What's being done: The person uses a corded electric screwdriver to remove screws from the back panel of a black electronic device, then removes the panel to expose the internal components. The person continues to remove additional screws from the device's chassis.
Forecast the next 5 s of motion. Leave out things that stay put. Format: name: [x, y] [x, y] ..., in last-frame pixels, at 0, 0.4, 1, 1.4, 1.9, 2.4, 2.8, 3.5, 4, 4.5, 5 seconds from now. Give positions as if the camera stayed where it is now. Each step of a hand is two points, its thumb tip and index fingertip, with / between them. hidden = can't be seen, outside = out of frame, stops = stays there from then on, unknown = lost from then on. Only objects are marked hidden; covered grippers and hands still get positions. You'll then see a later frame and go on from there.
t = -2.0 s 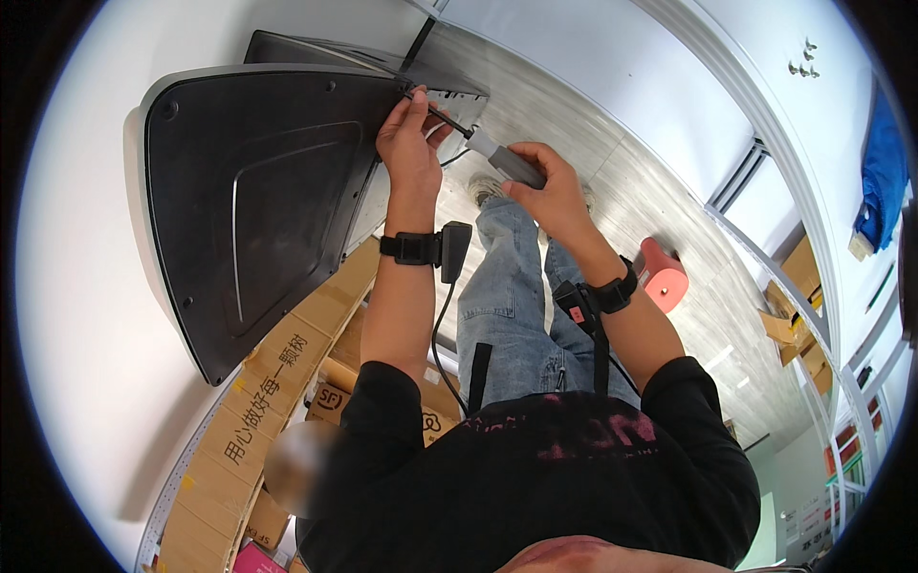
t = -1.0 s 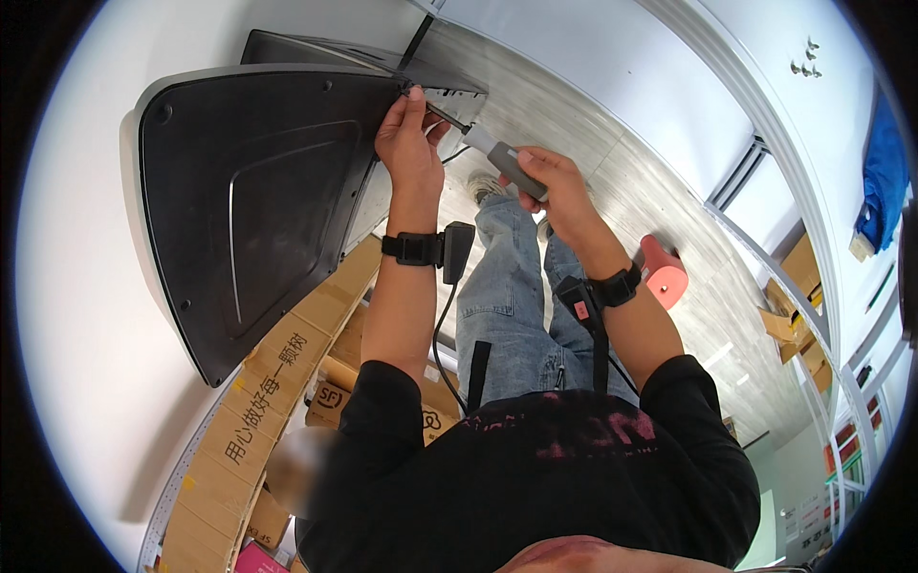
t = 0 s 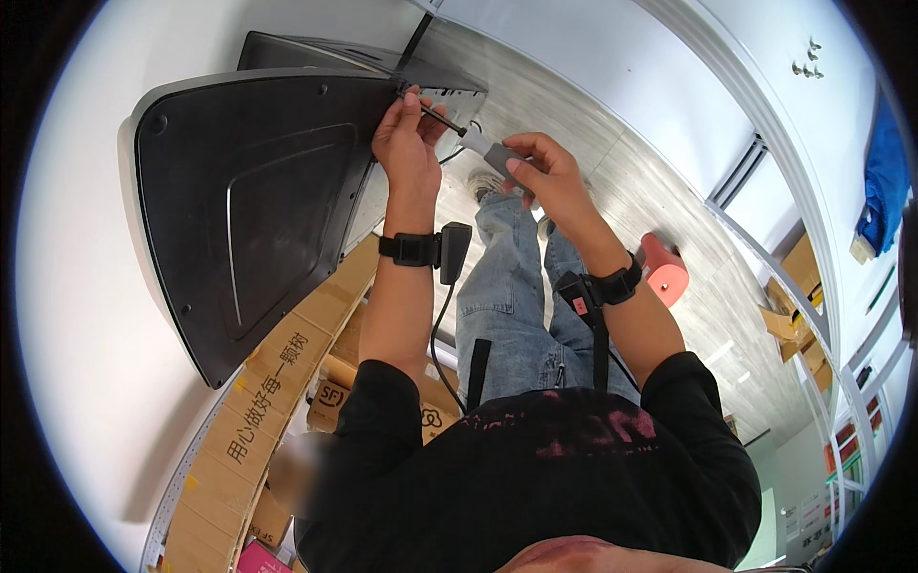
right hand: [506, 170]/[507, 146] [501, 177]/[506, 145] [500, 173]/[505, 141] [501, 156]/[503, 138] [499, 153]/[501, 140] [499, 162]/[507, 132] [501, 169]/[506, 137] [498, 167]/[498, 152] [500, 167]/[496, 156] [501, 165]/[494, 155] [510, 156]/[497, 142]

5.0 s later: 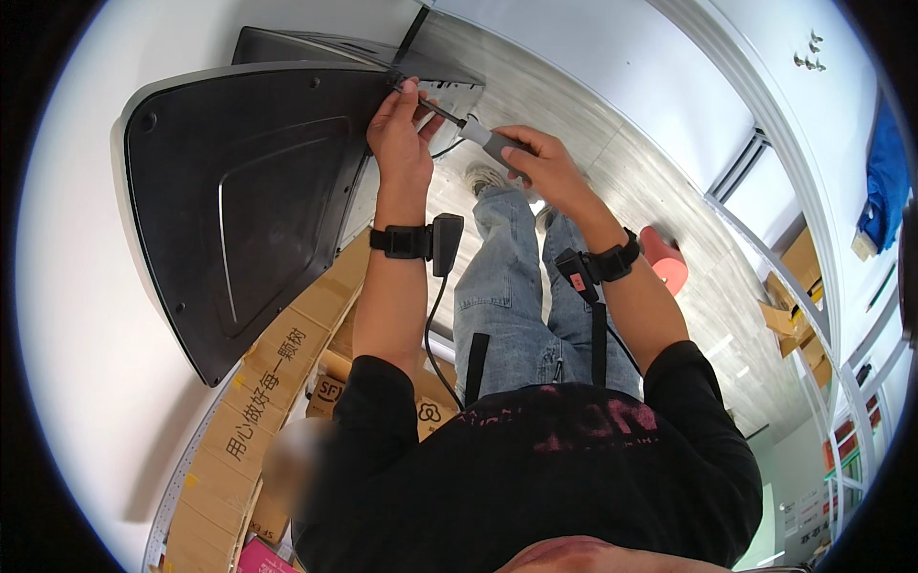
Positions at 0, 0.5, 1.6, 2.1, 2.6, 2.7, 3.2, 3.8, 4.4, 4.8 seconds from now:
gray-handled screwdriver: [476, 132] [476, 132] [477, 135] [490, 115] [449, 42] [441, 45] [442, 38] [445, 45] [459, 51] [462, 51]
black plastic back panel: [267, 205] [267, 205] [267, 205] [267, 205] [267, 205] [267, 205] [267, 219] [266, 212] [272, 213] [285, 209]
left hand: [411, 83]/[415, 82] [411, 83]/[415, 80] [409, 87]/[414, 79] [398, 132]/[403, 117] [367, 232]/[374, 218] [357, 252]/[362, 240] [327, 261]/[339, 247] stops
right hand: [506, 149]/[493, 135] [509, 145]/[494, 136] [515, 146]/[494, 142] [492, 151]/[496, 133] [437, 89]/[425, 56] [432, 93]/[419, 59] [427, 85]/[419, 56] [428, 91]/[424, 58] [432, 83]/[434, 57] [442, 84]/[446, 61]

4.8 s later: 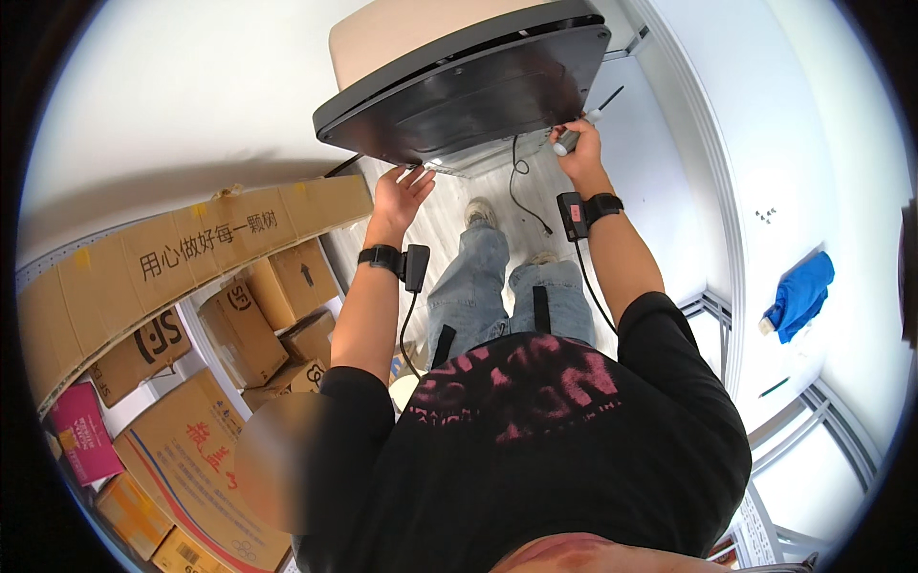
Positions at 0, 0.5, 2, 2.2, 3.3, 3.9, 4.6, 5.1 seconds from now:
gray-handled screwdriver: [591, 117] [597, 125] [600, 152] [629, 167] [728, 192] [824, 221] [838, 211] [820, 179]
black plastic back panel: [473, 100] [475, 112] [488, 148] [514, 156] [471, 67] [756, 67] [779, 113] [773, 103]
left hand: [400, 168]/[411, 163] [401, 163]/[382, 145] [366, 136]/[352, 136] [378, 127]/[364, 124] [238, 47]/[274, 25] outside outside [748, 6]/[735, 3]
right hand: [568, 125]/[575, 115] [573, 130]/[581, 122] [577, 149]/[581, 148] [603, 160]/[608, 159] [702, 187]/[697, 177] [809, 211]/[801, 209] [824, 207]/[822, 195] [804, 183]/[806, 180]

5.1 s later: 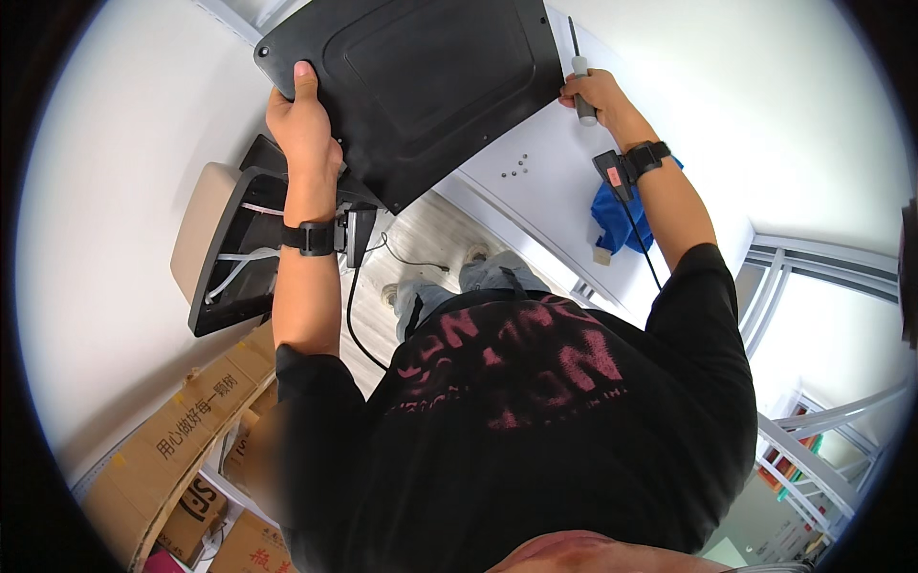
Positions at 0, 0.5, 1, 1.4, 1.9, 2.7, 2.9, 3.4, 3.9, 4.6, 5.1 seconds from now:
gray-handled screwdriver: [579, 67] [574, 71] [574, 107] [584, 115] [579, 127] [563, 142] [556, 146] [553, 148] [551, 148] [531, 202] [411, 284]
black plastic back panel: [416, 83] [416, 86] [403, 79] [416, 77] [430, 80] [434, 72] [438, 61] [445, 48] [450, 59] stops
left hand: [302, 63]/[309, 61] [308, 67]/[316, 65] [296, 79]/[305, 85] [318, 80]/[324, 83] [347, 116]/[348, 112] [382, 132]/[380, 135] [387, 118]/[380, 115] [399, 103]/[375, 99] [391, 115]/[371, 104] [240, 329]/[235, 319] [317, 353]/[316, 345]
right hand: [563, 88]/[566, 81] [555, 92]/[561, 84] [559, 133]/[565, 121] [566, 142]/[571, 129] [564, 146]/[569, 139] [556, 159]/[561, 150] [550, 163]/[557, 153] [548, 166]/[554, 154] [546, 167]/[552, 156] [511, 213]/[511, 189] [414, 310]/[411, 293]

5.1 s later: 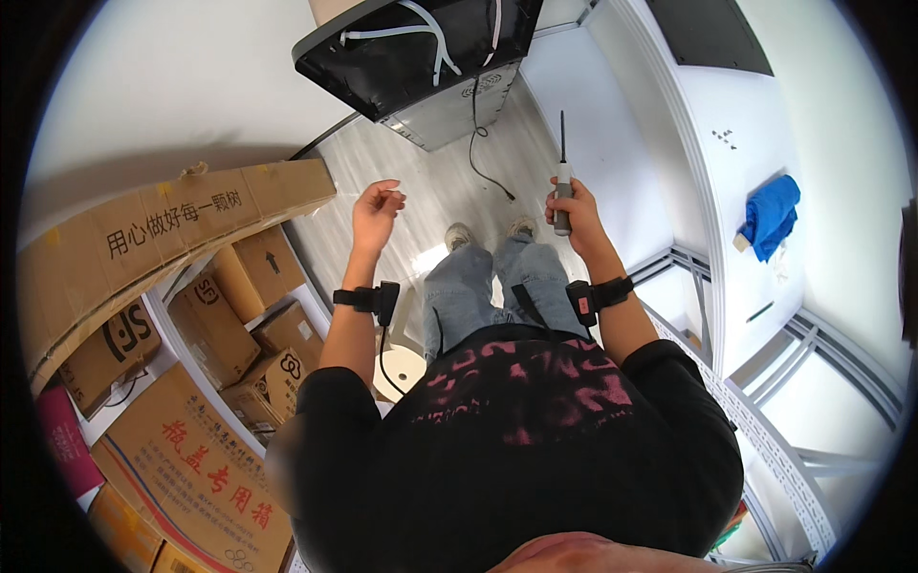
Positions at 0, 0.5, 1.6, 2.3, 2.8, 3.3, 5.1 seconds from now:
gray-handled screwdriver: [564, 172] [539, 134] [529, 112] [532, 109] stops
left hand: [396, 194]/[398, 185] [486, 142]/[491, 136] [516, 71]/[527, 71] [515, 68]/[525, 68] [517, 69]/[526, 70] [515, 68]/[525, 70] [526, 74]/[525, 75]
right hand: [553, 199]/[553, 181] [538, 158]/[545, 145] [535, 135]/[537, 122] [547, 131]/[539, 119] [547, 131]/[542, 119] [537, 132]/[542, 121] [538, 138]/[554, 125]

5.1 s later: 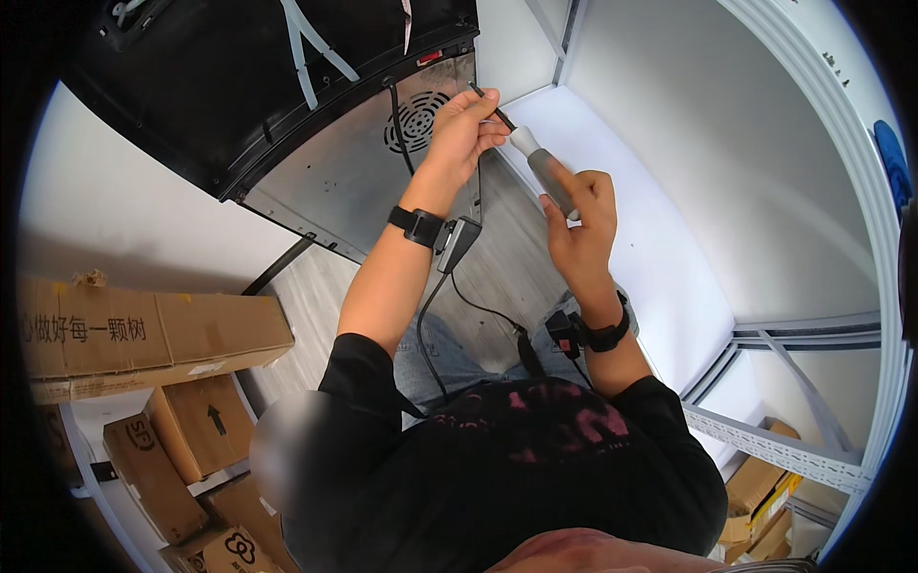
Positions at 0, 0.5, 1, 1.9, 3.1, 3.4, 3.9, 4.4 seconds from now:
left hand: [493, 91]/[495, 99] [493, 90]/[497, 90] [493, 91]/[496, 91] [491, 90]/[495, 90] [481, 90]/[491, 86] [467, 86]/[489, 84] stops
right hand: [542, 193]/[565, 159] [535, 194]/[564, 159] [536, 190]/[558, 164] [538, 188]/[571, 156] [541, 190]/[555, 166] [537, 193]/[547, 173] stops

